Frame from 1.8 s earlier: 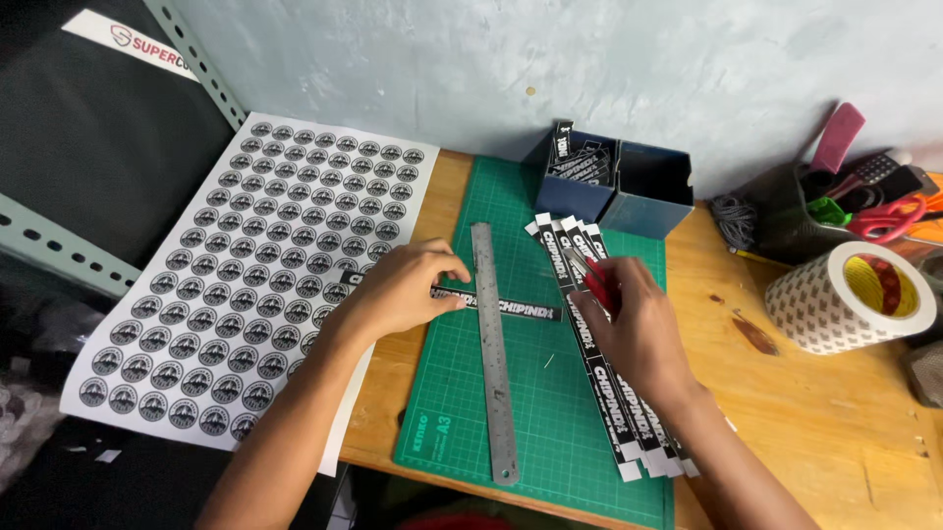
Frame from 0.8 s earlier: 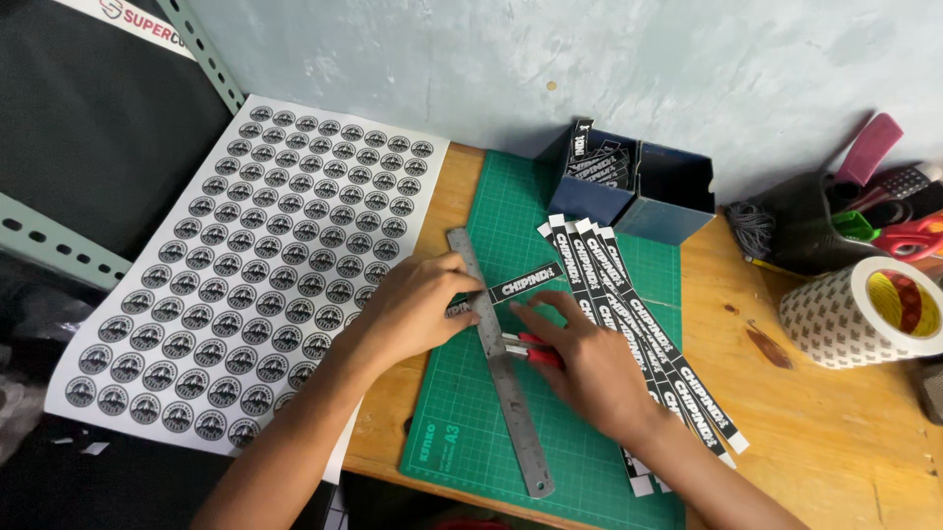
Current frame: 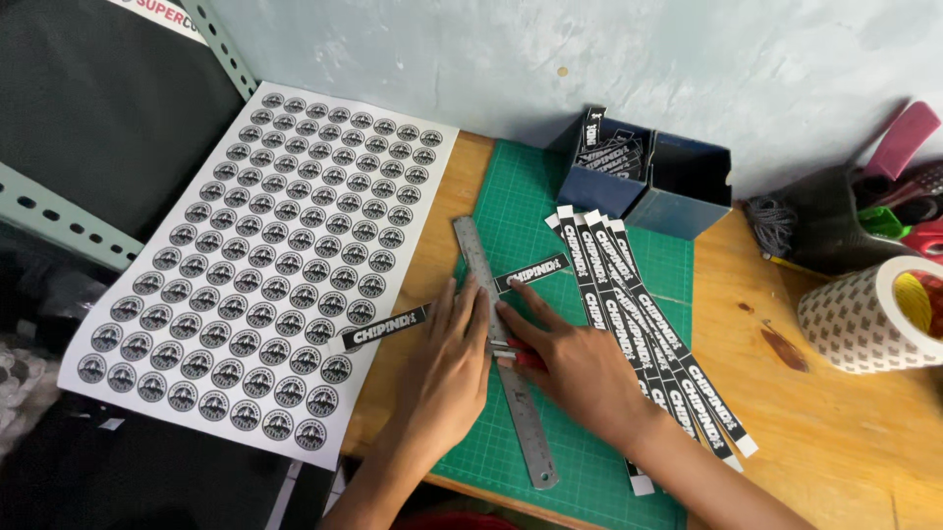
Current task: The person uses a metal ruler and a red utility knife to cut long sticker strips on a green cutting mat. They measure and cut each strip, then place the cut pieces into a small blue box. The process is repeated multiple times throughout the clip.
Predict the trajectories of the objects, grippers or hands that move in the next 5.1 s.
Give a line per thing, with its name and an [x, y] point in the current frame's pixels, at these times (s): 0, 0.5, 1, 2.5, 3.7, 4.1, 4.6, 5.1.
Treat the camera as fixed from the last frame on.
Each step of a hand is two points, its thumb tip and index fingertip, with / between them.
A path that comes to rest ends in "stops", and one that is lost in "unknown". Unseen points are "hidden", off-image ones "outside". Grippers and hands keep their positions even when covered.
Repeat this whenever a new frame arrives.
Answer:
red utility knife: [533, 358] [545, 348] [546, 354] [547, 348] [523, 318] [518, 316] [550, 368] [565, 406]
black CHIPINDO sticker strip: [457, 302] [456, 298] [457, 300] [457, 297] [451, 300] [450, 300] [421, 312] [421, 312]
left hand: [484, 346]/[487, 293] [502, 344]/[490, 285] [507, 349]/[490, 286] [507, 347]/[496, 286] [519, 356]/[496, 287] [516, 361]/[496, 287] [516, 355]/[497, 290] [508, 355]/[497, 309]
right hand: [508, 360]/[500, 305] [508, 358]/[506, 300] [511, 362]/[512, 296] [510, 360]/[511, 298] [523, 334]/[513, 273] [521, 339]/[508, 276] [547, 388]/[532, 321] [562, 346]/[570, 319]

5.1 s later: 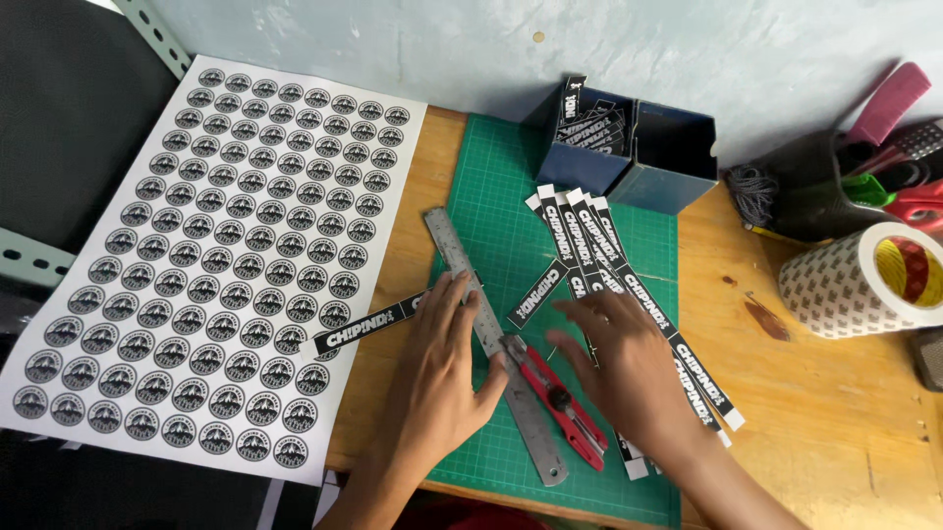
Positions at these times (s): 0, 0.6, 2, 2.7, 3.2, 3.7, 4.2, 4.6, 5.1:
red utility knife: [557, 400] [557, 400] [557, 398] [530, 379] [530, 380] [525, 390] stops
black CHIPINDO sticker strip: [398, 314] [398, 314] [397, 317] [441, 306] [451, 303] [456, 298] [455, 291] [454, 280] [452, 271]
short black CHIPINDO sticker: [538, 294] [534, 291] [588, 139] stops
left hand: [496, 352]/[480, 304] [511, 351]/[492, 295] [492, 358]/[466, 306] [459, 350]/[464, 296] [461, 349]/[473, 302] [465, 355]/[473, 320] [475, 360]/[469, 312] [488, 347]/[461, 292] [488, 343]/[460, 287]
right hand: [551, 337]/[557, 307] [516, 308]/[526, 271] [533, 400]/[562, 376] [506, 383]/[497, 328] [510, 385]/[499, 331] [508, 392]/[488, 336] [505, 393]/[491, 332] [506, 398]/[493, 337] [513, 402]/[493, 337]

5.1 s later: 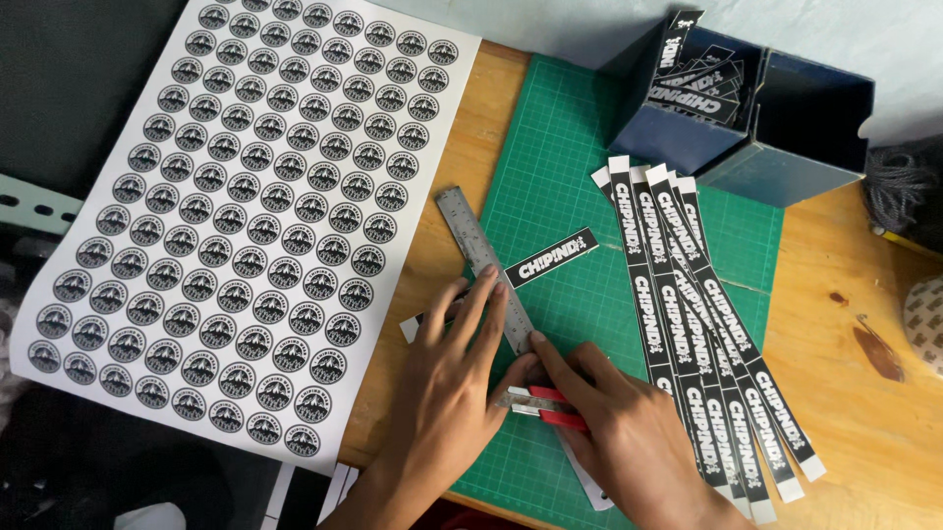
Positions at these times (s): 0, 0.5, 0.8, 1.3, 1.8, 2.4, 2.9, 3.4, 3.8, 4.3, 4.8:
red utility knife: [566, 412] [581, 405] [614, 329] [556, 325] [563, 359] [605, 425] stops
black CHIPINDO sticker strip: [501, 281] [500, 284] [498, 290] [495, 292] [429, 324] [429, 353] stops
left hand: [532, 353]/[506, 284] [534, 357]/[504, 286] [544, 366]/[508, 302] [547, 371]/[507, 296] [546, 368]/[507, 297] [538, 376]/[503, 314] [542, 381]/[511, 303] [540, 338]/[540, 280] [538, 296]/[553, 280] [550, 290]/[549, 279] [553, 297]/[553, 282]
right hand: [551, 411]/[536, 337] [548, 411]/[541, 333] [606, 359]/[601, 275] [554, 348]/[540, 268] [548, 389]/[550, 315] [606, 342]/[612, 306] [597, 326]/[595, 293] [592, 307]/[583, 298] [606, 321]/[614, 284] [631, 312]/[629, 266] [634, 296]/[622, 262]

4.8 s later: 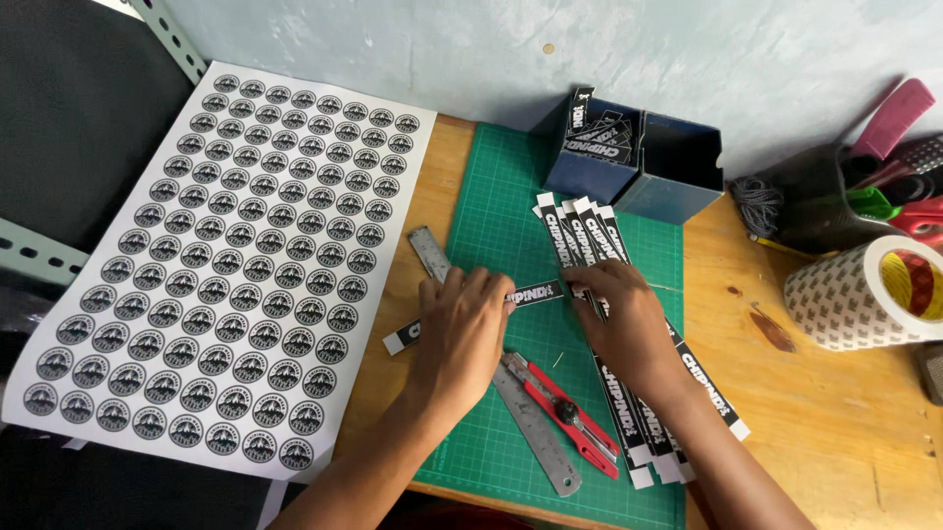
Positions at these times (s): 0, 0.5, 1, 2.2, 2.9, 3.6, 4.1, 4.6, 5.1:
short black CHIPINDO sticker: [529, 294] [529, 295] [528, 296] [536, 300] [539, 300] [533, 346] [534, 349] [541, 337] [538, 338]
left hand: [508, 304]/[507, 294] [508, 302]/[505, 290] [508, 302]/[505, 293] [510, 309]/[504, 300] [555, 305]/[549, 293] [536, 289]/[530, 291] [530, 299]/[531, 299] [534, 289]/[527, 293] [531, 296]/[536, 294]
right hand: [575, 303]/[562, 276] [579, 304]/[572, 289] [568, 296]/[567, 279] [569, 298]/[561, 285] [565, 280]/[559, 282] [549, 313]/[549, 315] [542, 316]/[553, 325] [555, 303]/[555, 299] [550, 313]/[546, 317]

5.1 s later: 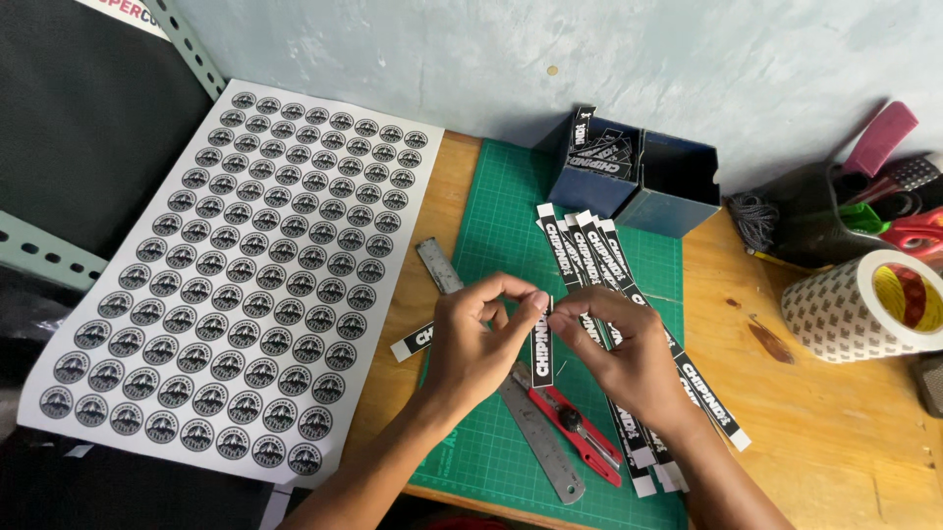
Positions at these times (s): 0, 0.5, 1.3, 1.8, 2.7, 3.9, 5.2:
metal ruler: [500, 371] [500, 371] [500, 371] [500, 371] [500, 371] [509, 334] [513, 381]
red utility knife: [570, 423] [570, 423] [570, 423] [570, 423] [563, 364] [556, 362] [554, 405]
black CHIPINDO sticker strip: [423, 339] [423, 339] [423, 339] [423, 339] [466, 323] [471, 338] [465, 343]
short black CHIPINDO sticker: [542, 344] [548, 351] [615, 203] hidden hidden hidden hidden
left hand: [536, 303]/[541, 301] [545, 305]/[541, 314] [533, 283]/[528, 246] [464, 317]/[472, 325] [482, 391]/[485, 341] [475, 396]/[486, 347] [495, 391]/[499, 339]
right hand: [554, 320]/[550, 324] [557, 314]/[558, 317] [634, 215]/[628, 203] [611, 205]/[613, 213] [538, 369]/[557, 358] [544, 362]/[565, 364] [530, 414]/[523, 362]

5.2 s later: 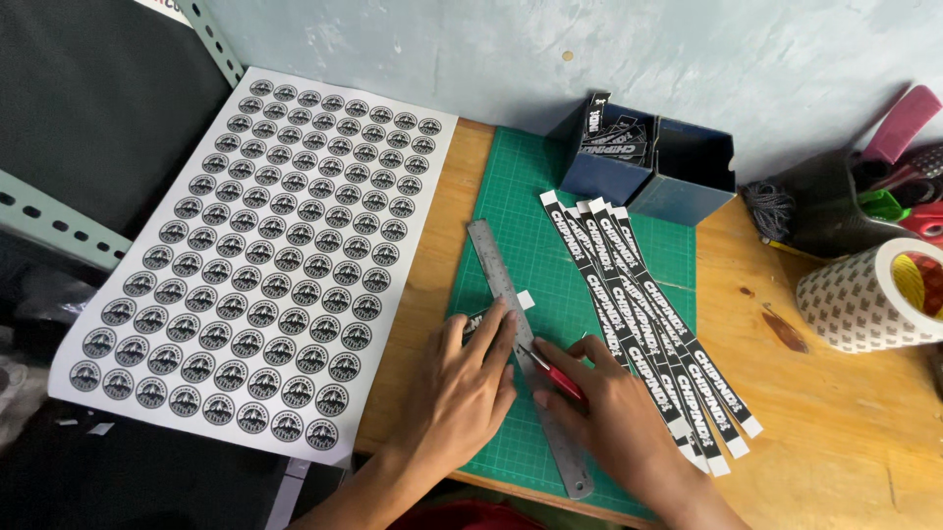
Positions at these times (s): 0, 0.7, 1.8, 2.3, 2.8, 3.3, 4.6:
metal ruler: [528, 358] [535, 337] [538, 324] [539, 325] [538, 329] [530, 330] [523, 343]
red utility knife: [567, 384] [576, 367] [584, 362] [584, 363] [586, 310] [547, 320] hidden
left hand: [509, 369]/[514, 318] [519, 375]/[511, 315] [525, 365]/[511, 303] [525, 365]/[514, 312] [537, 357]/[518, 315] [539, 365]/[523, 318] [520, 358]/[517, 333]
right hand: [542, 394]/[537, 343] [546, 397]/[537, 336] [540, 397]/[535, 337] [540, 395]/[537, 338] [582, 358]/[569, 293] [541, 355]/[536, 292] [537, 312]/[530, 284]

